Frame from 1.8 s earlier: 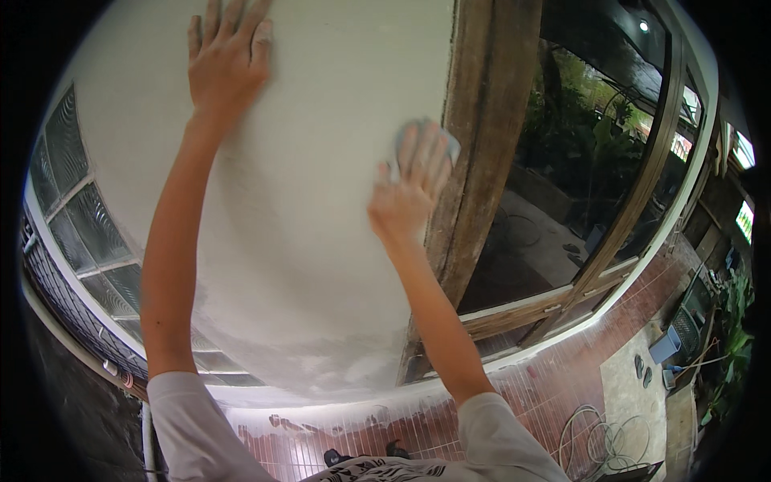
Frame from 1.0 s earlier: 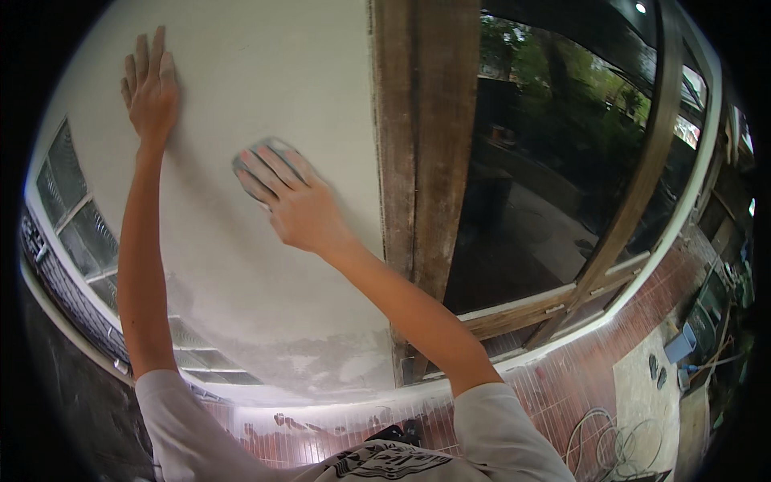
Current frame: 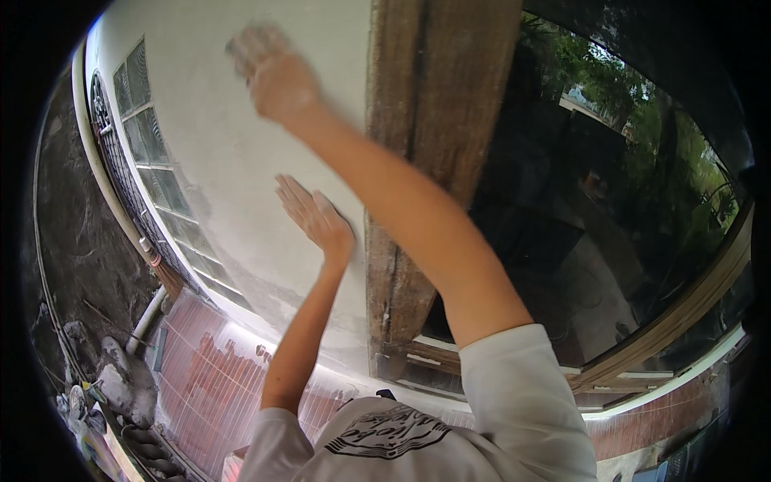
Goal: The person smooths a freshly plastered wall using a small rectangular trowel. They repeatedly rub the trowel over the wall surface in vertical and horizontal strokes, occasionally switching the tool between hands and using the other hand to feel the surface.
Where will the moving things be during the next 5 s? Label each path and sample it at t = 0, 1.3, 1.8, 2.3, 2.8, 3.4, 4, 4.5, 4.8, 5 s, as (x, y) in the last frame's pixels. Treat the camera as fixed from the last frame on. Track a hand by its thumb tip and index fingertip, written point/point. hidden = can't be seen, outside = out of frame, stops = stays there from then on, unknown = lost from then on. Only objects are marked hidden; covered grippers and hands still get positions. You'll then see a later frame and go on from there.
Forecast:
small grey sanding pad: (255, 53) (253, 163) (255, 203) (241, 140) (265, 308) (197, 180) (256, 160) (258, 217) (227, 113) (245, 191)
left hand: (317, 194)/(287, 174) (362, 265)/(338, 244) (348, 268)/(325, 252) (263, 228)/(248, 219) (246, 273)/(276, 260) (206, 175)/(212, 166) (274, 148)/(244, 138) (264, 202)/(249, 199) (249, 115)/(234, 106) (255, 178)/(238, 177)
right hand: (253, 84)/(236, 56) (266, 182)/(241, 167) (270, 216)/(245, 200) (254, 163)/(226, 145) (268, 299)/(262, 299) (279, 244)/(282, 235) (326, 301)/(323, 293) (308, 213)/(296, 189) (305, 237)/(291, 201) (313, 245)/(290, 215)

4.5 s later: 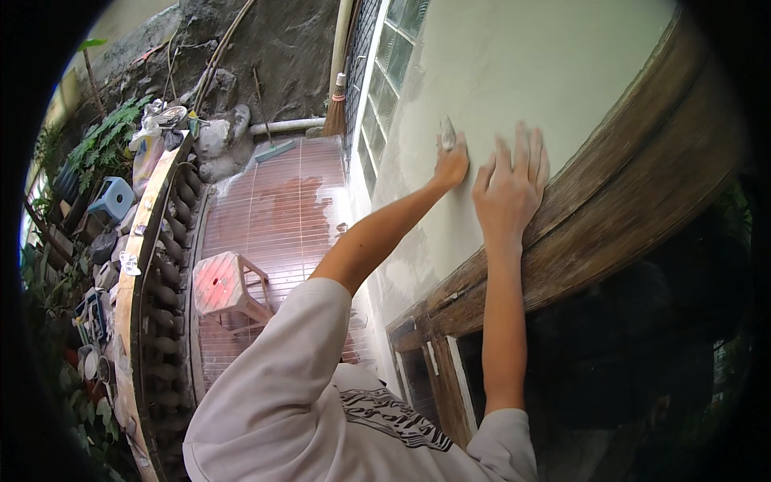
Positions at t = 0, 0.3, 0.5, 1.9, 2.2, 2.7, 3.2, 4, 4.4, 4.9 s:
small grey sanding pad: (448, 135) (491, 45) (457, 109) (455, 123) (523, 40) (461, 78) (463, 150) (430, 191) (426, 213) (514, 94)
left hand: (463, 129)/(454, 119) (507, 61)/(500, 46) (473, 108)/(461, 96) (472, 109)/(470, 116) (531, 53)/(515, 36) (477, 84)/(471, 71) (476, 159)/(491, 133) (423, 200)/(437, 186) (417, 218)/(427, 220) (433, 79)/(446, 64)
right hand: (490, 160)/(499, 136) (469, 178)/(486, 144) (467, 192)/(474, 154) (441, 242)/(447, 215) (437, 241)/(445, 222) (429, 227)/(435, 217) (415, 221)/(420, 211) (434, 241)/(452, 235) (413, 209)/(432, 202) (500, 99)/(526, 86)

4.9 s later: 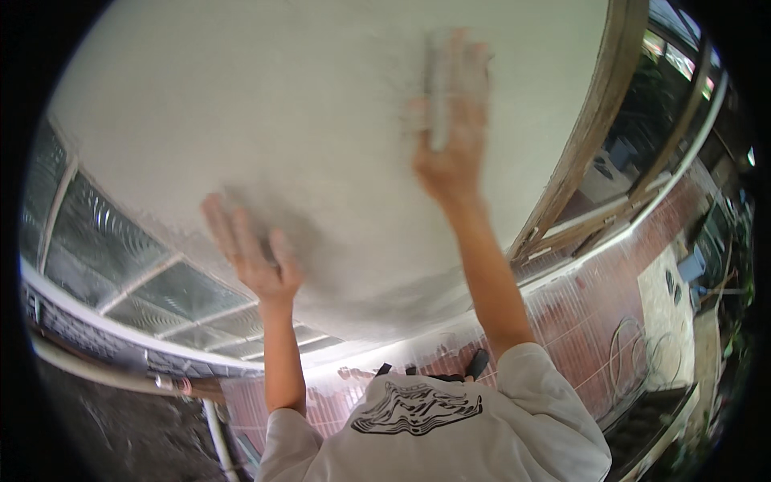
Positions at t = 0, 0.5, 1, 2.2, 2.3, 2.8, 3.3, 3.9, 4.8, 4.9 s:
small grey sanding pad: (448, 87) (501, 199) (494, 189) (543, 142) (543, 142) (517, 156) (414, 70) (326, 67) (557, 16) (585, 17)
left hand: (277, 230)/(254, 196) (290, 255)/(268, 228) (298, 271)/(276, 249) (480, 111)/(469, 67) (485, 110)/(478, 64) (337, 82)/(328, 31) (197, 152)/(177, 105) (248, 204)/(222, 167) (272, 87)/(289, 23) (275, 38)/outside
right hand: (429, 111)/(451, 62) (488, 184)/(523, 183) (467, 187)/(510, 165) (508, 157)/(534, 120) (508, 159)/(532, 122) (482, 170)/(512, 133) (359, 97)/(403, 35) (288, 117)/(283, 52) (527, 32)/outside (553, 33)/outside

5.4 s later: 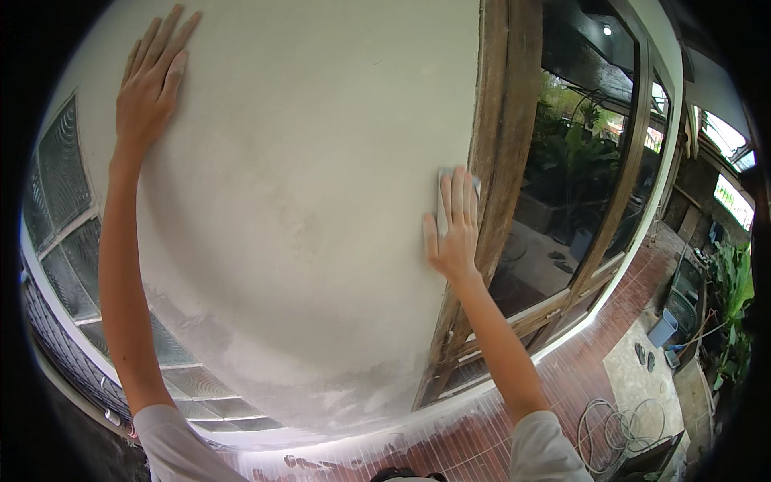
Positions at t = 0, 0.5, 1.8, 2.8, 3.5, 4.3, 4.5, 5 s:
small grey sanding pad: (455, 198) (468, 76) (321, 247) (312, 182) (398, 251) (466, 88) (466, 106) (379, 240)
left hand: (178, 53)/(199, 16) (170, 63)/(186, 24) (153, 116)/(131, 76) (224, 291)/(192, 265) (325, 257)/(307, 222) (296, 246)/(318, 209) (256, 200)/(286, 164) (174, 142)/(191, 104)
right hand: (428, 212)/(447, 172) (436, 87)/(457, 49) (294, 257)/(318, 223) (282, 211)/(291, 163) (376, 272)/(369, 244) (435, 103)/(450, 63) (438, 115)/(461, 79) (352, 239)/(392, 214)

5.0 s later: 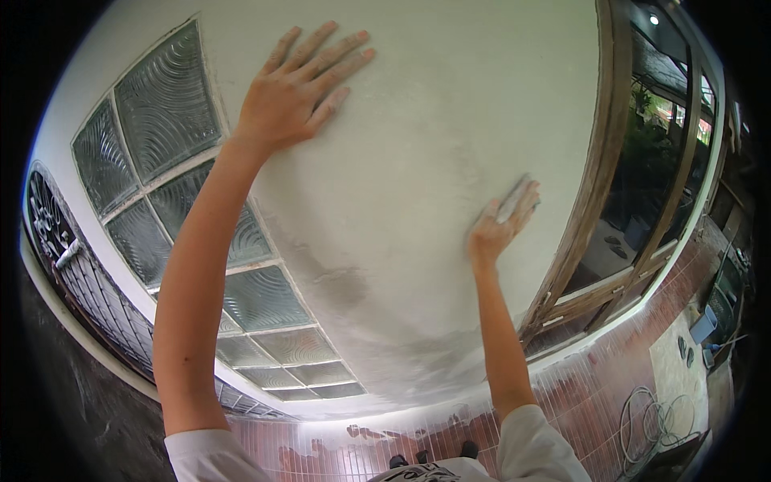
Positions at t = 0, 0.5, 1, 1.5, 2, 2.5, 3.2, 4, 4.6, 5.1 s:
small grey sanding pad: (518, 200) (439, 100) (382, 12) (320, 125) (330, 93) (301, 139) (317, 79) (316, 209) (411, 290) (423, 268)
left hand: (342, 86)/(372, 52) (334, 132)/(328, 81) (361, 218)/(342, 180) (385, 273)/(356, 260) (405, 279)/(374, 271) (365, 266)/(333, 256) (299, 186)/(272, 156) (300, 77)/(302, 31) (331, 189)/(331, 145) (333, 211)/(344, 172)
right hand: (495, 198)/(528, 179) (399, 112)/(430, 71) (345, 20)/outside (316, 164)/(290, 123) (318, 132)/(297, 86) (309, 179)/(272, 144) (300, 117)/(288, 72) (310, 247)/(292, 210) (389, 296)/(398, 271) (397, 273)/(413, 246)

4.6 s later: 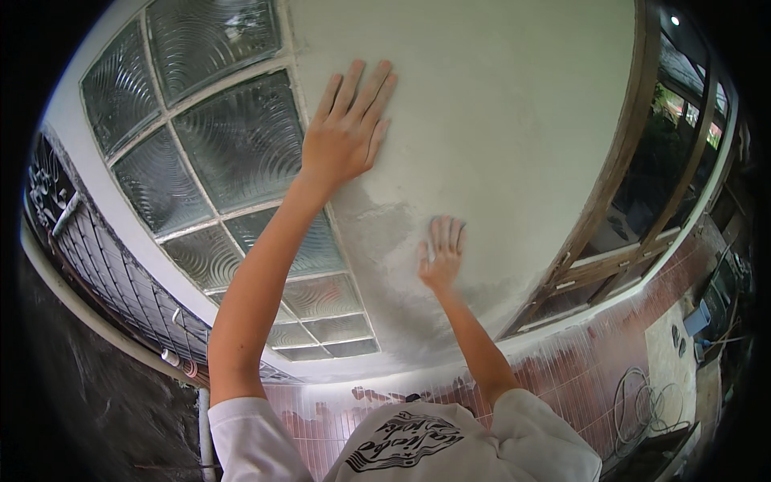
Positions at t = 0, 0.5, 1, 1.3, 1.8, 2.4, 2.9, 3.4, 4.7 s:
small grey sanding pad: (445, 237) (461, 213) (469, 147) (544, 92) (520, 101) (500, 57) (513, 228) (535, 251) (465, 72)
left hand: (385, 121)/(392, 76) (383, 145)/(399, 106) (380, 146)/(399, 108) (385, 148)/(401, 109) (382, 149)/(400, 111) (404, 171)/(424, 132) (460, 71)/(494, 47) (500, 66)/(522, 36) (413, 2)/outside
right hand: (420, 244)/(432, 217) (434, 218)/(453, 191) (444, 159)/(456, 123) (510, 91)/(544, 68) (482, 105)/(517, 81) (462, 62)/(494, 34) (501, 219)/(526, 213) (535, 239)/(550, 243) (442, 90)/(453, 46)

